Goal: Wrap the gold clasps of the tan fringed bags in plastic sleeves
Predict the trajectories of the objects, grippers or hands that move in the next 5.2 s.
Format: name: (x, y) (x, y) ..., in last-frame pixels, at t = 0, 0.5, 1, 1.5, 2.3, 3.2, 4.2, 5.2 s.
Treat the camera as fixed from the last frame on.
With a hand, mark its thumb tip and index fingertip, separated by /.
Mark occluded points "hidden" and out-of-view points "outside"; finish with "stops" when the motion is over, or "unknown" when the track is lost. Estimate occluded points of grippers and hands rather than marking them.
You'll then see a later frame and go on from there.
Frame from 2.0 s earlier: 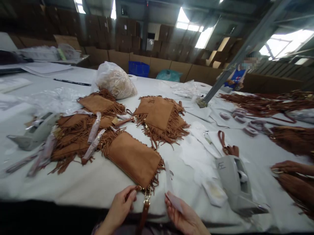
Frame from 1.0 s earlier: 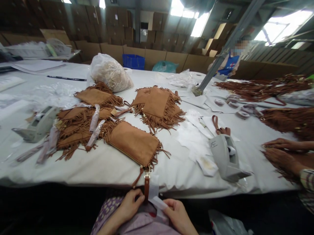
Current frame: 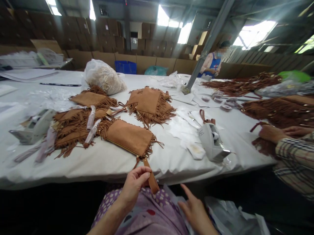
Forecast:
long translucent plastic sleeve: (176, 201) (175, 181) (164, 146) (153, 148) (148, 151) (151, 147) (152, 144) (159, 146)
left hand: (150, 173)/(150, 171) (144, 156)/(141, 159) (145, 141)/(145, 152) (146, 147)/(146, 157) (148, 138)/(150, 147) (143, 148)/(144, 156) (144, 148)/(144, 151) (144, 160)/(145, 153)
right hand: (179, 197)/(180, 187) (174, 178)/(171, 168) (161, 145)/(163, 135) (151, 155)/(151, 142) (144, 160)/(145, 166) (154, 142)/(153, 144) unknown

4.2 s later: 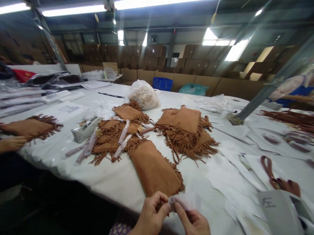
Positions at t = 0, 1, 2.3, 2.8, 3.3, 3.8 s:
tan fringed bag with wrist strap: (155, 170) (154, 169) (153, 165) (147, 167) stops
long translucent plastic sleeve: (182, 202) (192, 207) (127, 232) (120, 226) (126, 218) (133, 217)
left hand: (170, 203)/(169, 206) (166, 218)/(168, 206) (144, 217)/outside (123, 225)/outside (126, 216)/(130, 221) (136, 212)/(134, 228)

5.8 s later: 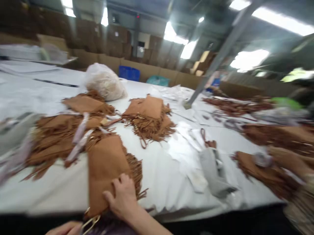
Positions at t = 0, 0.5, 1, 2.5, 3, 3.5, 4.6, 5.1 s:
tan fringed bag with wrist strap: (108, 171) (121, 169) (135, 167) hidden hidden (134, 168) (130, 167) (128, 171)
long translucent plastic sleeve: hidden hidden (102, 223) hidden hidden (101, 222) (89, 232) (91, 232)

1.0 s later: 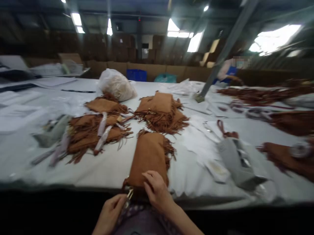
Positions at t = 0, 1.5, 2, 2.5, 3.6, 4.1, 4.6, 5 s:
tan fringed bag with wrist strap: (149, 159) hidden hidden (148, 161) (144, 159) (143, 162) stops
long translucent plastic sleeve: (124, 209) hidden hidden (123, 209) (113, 215) (115, 214) (113, 213) (113, 210)

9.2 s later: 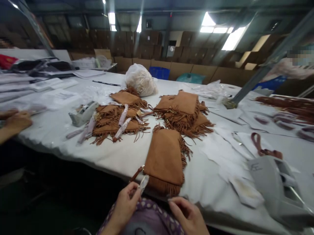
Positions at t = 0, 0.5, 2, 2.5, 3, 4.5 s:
tan fringed bag with wrist strap: (165, 159) (166, 157) (165, 159) (165, 158) (170, 157) (172, 162)
long translucent plastic sleeve: (142, 187) (142, 188) (140, 197) (133, 206) (151, 193) (151, 193)
left hand: (144, 185)/(142, 192) (140, 191)/(141, 197) (144, 189)/(146, 206) (135, 179)/(135, 183) (153, 174)/(156, 165) (164, 167)/(164, 173)
right hand: (173, 201)/(170, 206) (143, 186)/(144, 196) (148, 187)/(149, 177) (142, 178)/(136, 174) (155, 168)/(151, 168) (217, 160)/(221, 169)

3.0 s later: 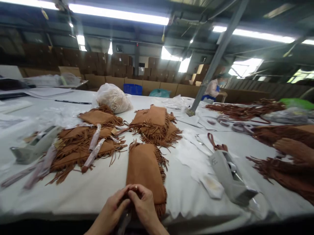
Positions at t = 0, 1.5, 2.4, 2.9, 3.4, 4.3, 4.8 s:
short translucent plastic sleeve: hidden (186, 160) (189, 158) (169, 155) (157, 162) (156, 163) (153, 166)
left hand: (128, 198)/(132, 185) (140, 186)/(142, 192) (140, 185)/(142, 191) (140, 184)/(142, 190) (139, 184)/(142, 189) (138, 184)/(141, 190) (138, 185)/(141, 192)
right hand: (129, 191)/(126, 192) (184, 163)/(188, 170) (194, 154)/(197, 157) (167, 159)/(170, 163) (165, 156)/(168, 159) (151, 166)/(153, 168) (146, 171)/(149, 171)

